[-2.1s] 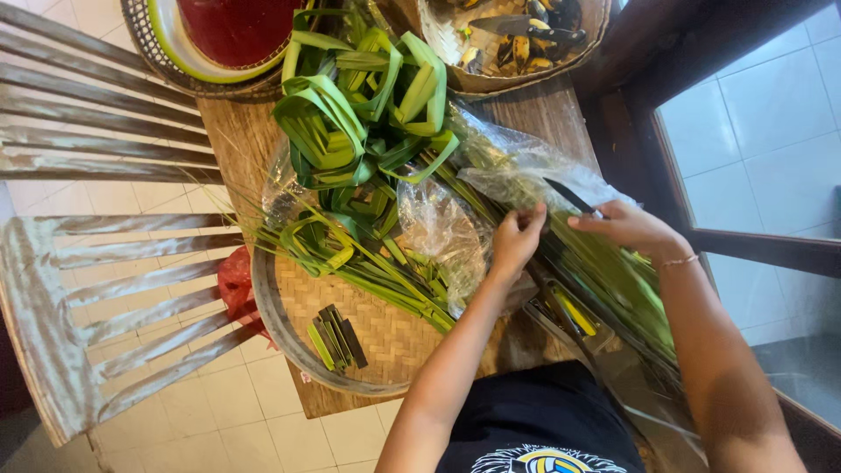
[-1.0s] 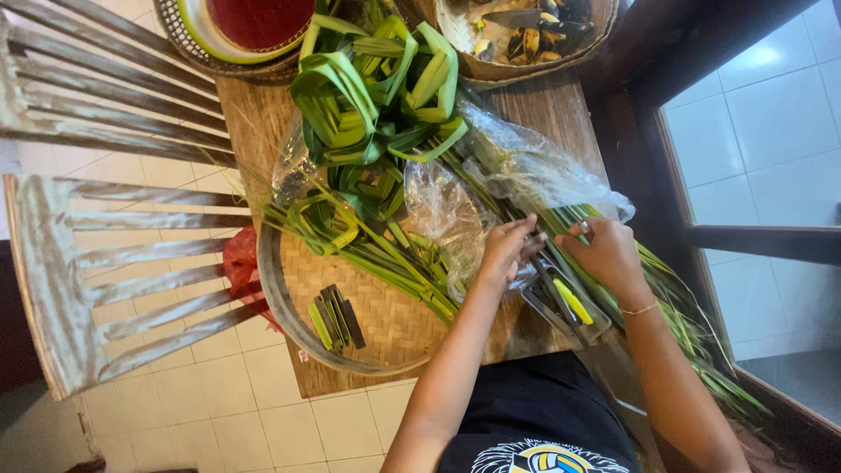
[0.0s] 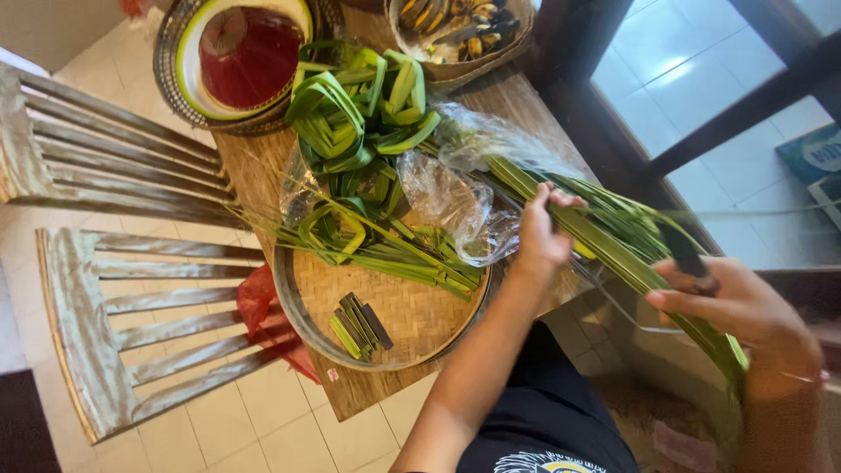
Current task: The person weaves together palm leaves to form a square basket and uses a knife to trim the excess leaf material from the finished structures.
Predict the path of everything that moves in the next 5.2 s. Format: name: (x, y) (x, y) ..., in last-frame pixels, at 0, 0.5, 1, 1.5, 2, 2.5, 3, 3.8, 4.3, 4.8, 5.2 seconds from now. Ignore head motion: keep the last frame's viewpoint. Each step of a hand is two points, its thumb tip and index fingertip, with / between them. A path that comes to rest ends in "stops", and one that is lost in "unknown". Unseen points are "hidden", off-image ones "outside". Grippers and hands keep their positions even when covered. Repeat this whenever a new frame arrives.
small black-bladed knife: (686, 256) (789, 128) outside outside (490, 60) (492, 59) (489, 51) (493, 40) (443, 141) hidden hidden
stack of long green palm leaves: (618, 260) (652, 160) (522, 66) (604, 27) (489, 95) (472, 105) (461, 96) (458, 71) (421, 209) (367, 332) (366, 367)
loose long green palm leaves: hidden hidden hidden hidden hidden (507, 123) (511, 120) (501, 152) stops
left hand: (545, 180)/(552, 181) (665, 134)/(683, 152) (523, 62)/(547, 63) (463, 39)/(473, 15) (465, 93)/(452, 92) (462, 100)/(454, 102) (457, 100)/(456, 97) (462, 96)/(446, 81) (441, 255)/(447, 257) (390, 337)/(391, 323) (386, 365)/(391, 366)
right hand: (663, 297)/(659, 279) (753, 155)/(698, 180) (490, 34)/(499, 46) (582, 28)/(585, 36) (476, 80)/(479, 82) (480, 71)/(490, 54) (471, 69)/(485, 68) (465, 81)/(473, 84) (430, 190)/(423, 193) (406, 256)/(389, 251) (401, 270)/(384, 261)

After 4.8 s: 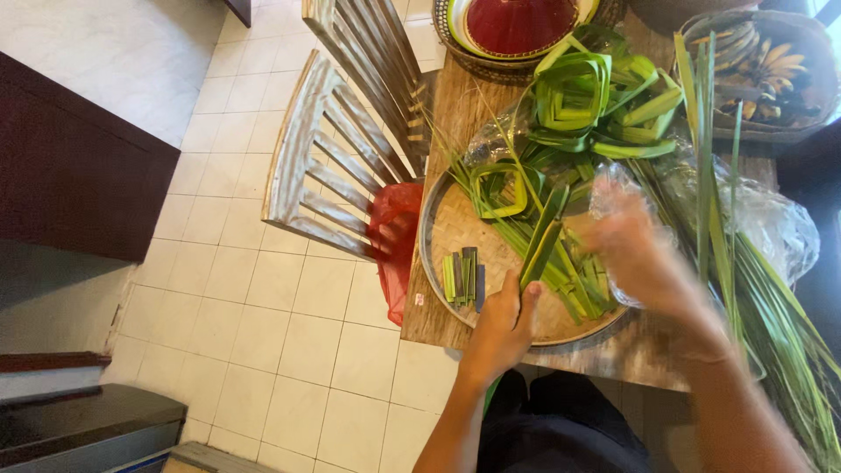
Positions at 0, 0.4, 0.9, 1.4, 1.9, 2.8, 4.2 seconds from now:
small black-bladed knife: hidden hidden hidden (548, 295) (536, 316) (583, 270) (602, 231)
stack of long green palm leaves: (534, 263) (510, 288) (506, 303) (508, 296) (515, 324) (549, 272) (558, 255)
left hand: (535, 284)/(532, 278) (512, 304)/(503, 312) (508, 314)/(496, 320) (497, 306)/(502, 320) (511, 316)/(514, 340) (549, 278)/(555, 300) (563, 261)/(565, 277)
right hand: (591, 233)/(581, 219) (604, 233)/(585, 219) (563, 284)/(550, 263) (549, 298)/(535, 281) (556, 331)/(539, 307) (605, 275)/(571, 266) (593, 231)/(601, 237)

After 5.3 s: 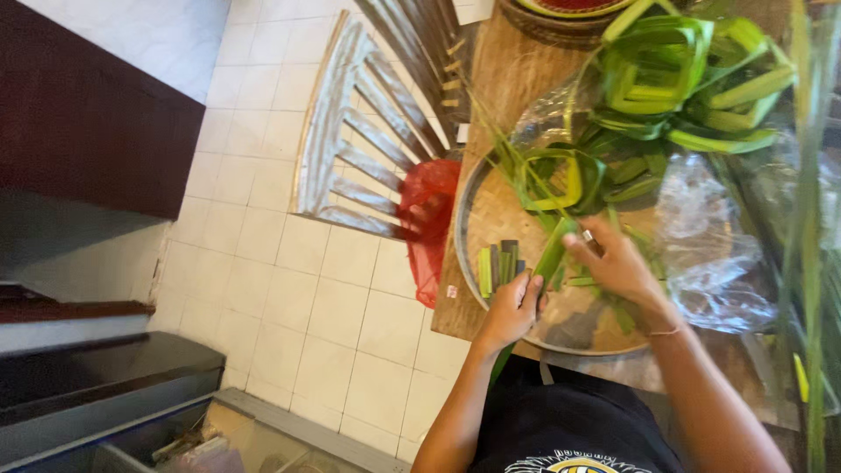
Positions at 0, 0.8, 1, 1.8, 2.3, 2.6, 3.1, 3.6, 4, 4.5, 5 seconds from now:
small black-bladed knife: (587, 236) (530, 250) (541, 250) (553, 215) (566, 207) (567, 206) (555, 207) (513, 271) (519, 282) (539, 265) (538, 262)
stack of long green palm leaves: (547, 263) (482, 262) (487, 260) (499, 259) (503, 258) (501, 260) (497, 251) (496, 259) (507, 272) (507, 261) (517, 264)
short dark leaf strip: (520, 269) (524, 278) (529, 283) (515, 245) (521, 238) (520, 235) (511, 240) (486, 241) (492, 252) (485, 251) (494, 259)
left hand: (542, 276)/(547, 292) (480, 266)/(490, 272) (481, 269)/(492, 274) (496, 268)/(510, 278) (498, 274)/(502, 276) (500, 274)/(504, 272) (492, 276)/(494, 274) (486, 272)/(488, 273) (497, 281)/(510, 291) (513, 275)/(498, 259) (511, 272)/(525, 289)
right hand: (573, 236)/(579, 232) (516, 269)/(532, 270) (528, 267)/(539, 271) (520, 235)/(526, 234) (526, 226)/(536, 225) (525, 225)/(534, 223) (516, 224)/(525, 226) (520, 271)/(503, 269) (543, 293)/(525, 274) (544, 278)/(530, 260) (563, 272)/(544, 256)

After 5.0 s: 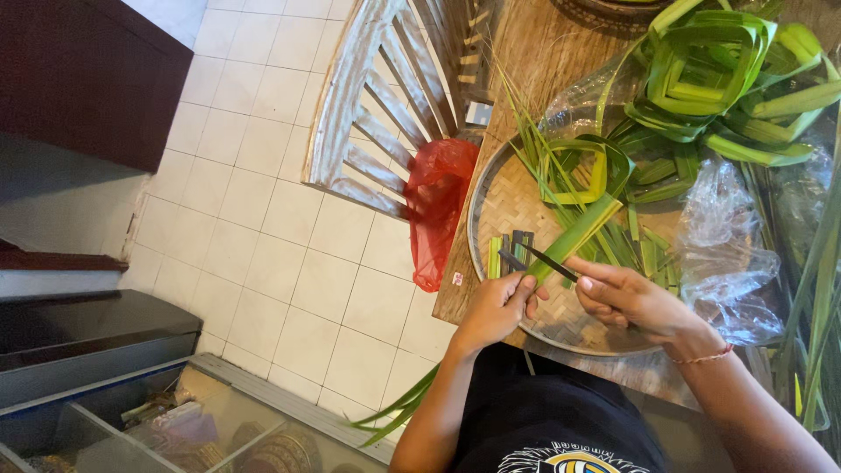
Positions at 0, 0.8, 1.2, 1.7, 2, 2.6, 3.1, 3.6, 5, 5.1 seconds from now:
small black-bladed knife: (559, 268) (526, 225) (506, 205) (594, 175) (569, 201) (562, 223) (526, 263) (514, 240) (554, 245) (525, 254)
stack of long green palm leaves: (539, 269) (512, 264) (502, 240) (524, 236) (523, 258) (498, 263) (514, 263) (503, 292) (488, 270) (497, 267)
short dark leaf strip: (513, 260) hidden hidden hidden hidden (532, 268) (532, 268) (532, 268) hidden hidden
left hand: (533, 277)/(543, 295) (520, 235)/(525, 261) (508, 218)/(508, 234) (528, 228)/(528, 248) (535, 248)/(537, 264) (499, 263)/(497, 265) (519, 267)/(526, 275) (514, 257)/(528, 276) (492, 266)/(489, 275) (500, 266)/(504, 275)
right hand: (586, 283)/(563, 263) (540, 251)/(546, 246) (515, 231)/(524, 225) (581, 193)/(587, 195) (544, 212)/(551, 231) (549, 219)/(550, 243) (551, 266)/(529, 261) (538, 259)/(535, 240) (551, 236)/(548, 245) (554, 254)/(530, 262)

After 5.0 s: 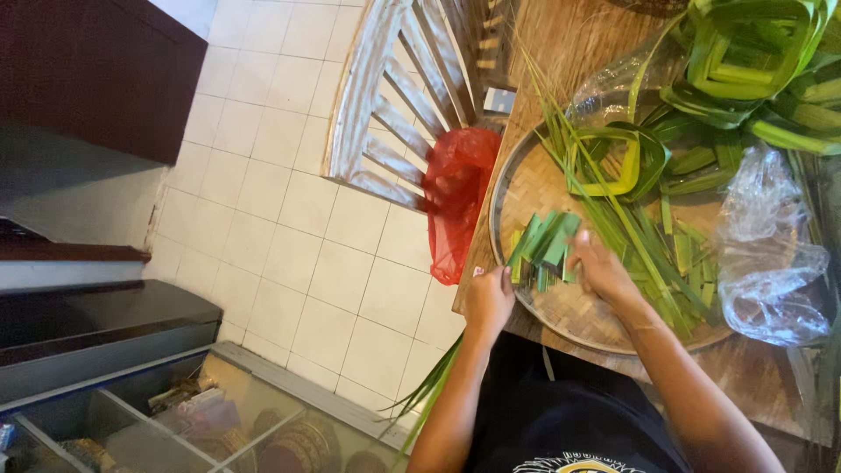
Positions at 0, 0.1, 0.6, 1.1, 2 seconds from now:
small black-bladed knife: (574, 243) (545, 253) (525, 254) (534, 237) (586, 210)
stack of long green palm leaves: (506, 269) (515, 267) (524, 299) (524, 255) (540, 268)
left hand: (509, 265)/(507, 275) (518, 266)/(523, 274) (520, 255)/(549, 276) (527, 264)/(529, 270) (535, 283)/(543, 292)
right hand: (572, 234)/(568, 243) (575, 253)/(549, 261) (557, 276)/(541, 259) (547, 264)/(556, 258) (558, 225)/(568, 238)

